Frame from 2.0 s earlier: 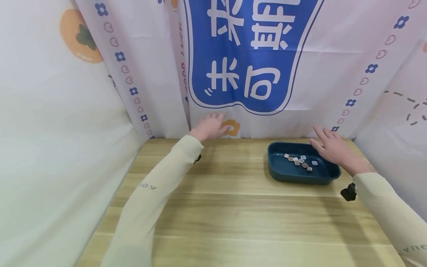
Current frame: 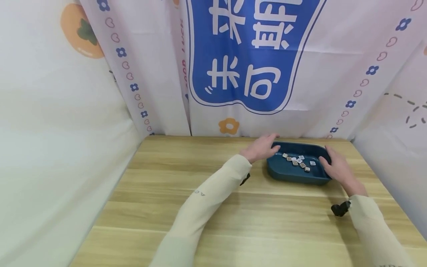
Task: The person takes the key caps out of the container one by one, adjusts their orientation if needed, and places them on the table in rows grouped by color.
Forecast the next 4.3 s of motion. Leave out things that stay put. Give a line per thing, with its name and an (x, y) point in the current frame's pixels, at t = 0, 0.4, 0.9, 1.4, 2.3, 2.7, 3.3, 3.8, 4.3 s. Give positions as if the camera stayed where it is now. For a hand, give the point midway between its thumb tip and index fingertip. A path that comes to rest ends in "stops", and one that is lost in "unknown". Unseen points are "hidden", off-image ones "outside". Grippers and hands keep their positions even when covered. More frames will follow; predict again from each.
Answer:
left hand: (274, 141) (281, 146) (285, 149) (281, 152) (281, 156) (280, 157) (279, 154) (278, 152) (276, 150)

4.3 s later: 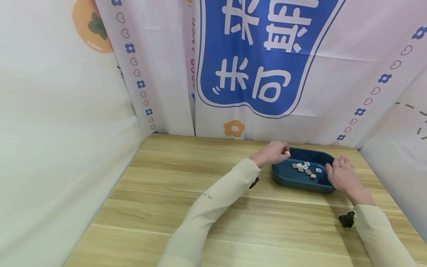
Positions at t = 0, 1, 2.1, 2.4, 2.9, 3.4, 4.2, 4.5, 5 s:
small beige key cap: (288, 154) (272, 161) (252, 172) (245, 175) (236, 182) (228, 189) (222, 192) stops
left hand: (283, 154) (268, 161) (247, 174) (240, 176) (231, 184) (223, 189) (217, 194) (219, 194) (228, 184)

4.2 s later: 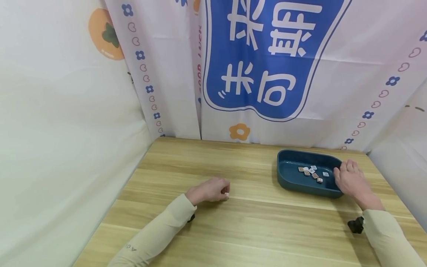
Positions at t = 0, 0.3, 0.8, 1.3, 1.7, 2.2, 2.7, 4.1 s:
left hand: (222, 196) (224, 196) (233, 186) (249, 179) (262, 177) (277, 173) (286, 169) (300, 164)

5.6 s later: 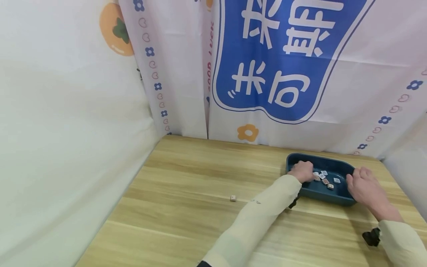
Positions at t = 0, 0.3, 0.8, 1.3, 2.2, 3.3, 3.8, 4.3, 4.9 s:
small beige key cap: hidden hidden hidden (317, 169) (309, 166) (289, 171) (274, 179) (266, 180) (257, 190)

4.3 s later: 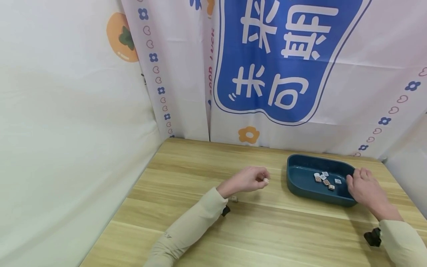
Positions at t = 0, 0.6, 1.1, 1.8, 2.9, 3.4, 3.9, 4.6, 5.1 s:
small beige key cap: (266, 180) (258, 190) (255, 195) (248, 199) stops
left hand: (262, 182) (253, 191) (249, 196) (241, 200) (255, 194) (275, 194) (296, 187) (310, 180) (316, 181)

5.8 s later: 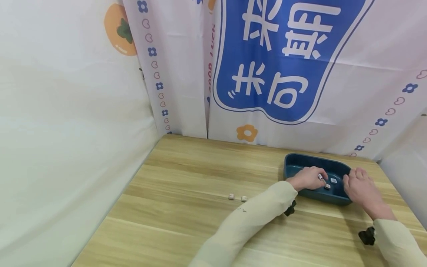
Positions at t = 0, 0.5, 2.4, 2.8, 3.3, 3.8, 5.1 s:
small beige key cap: (328, 186) (328, 186) (326, 186) (325, 180) (323, 175) (320, 175) (311, 182)
left hand: (321, 183) (323, 185) (320, 186) (320, 182) (318, 176) (316, 177) (305, 183)

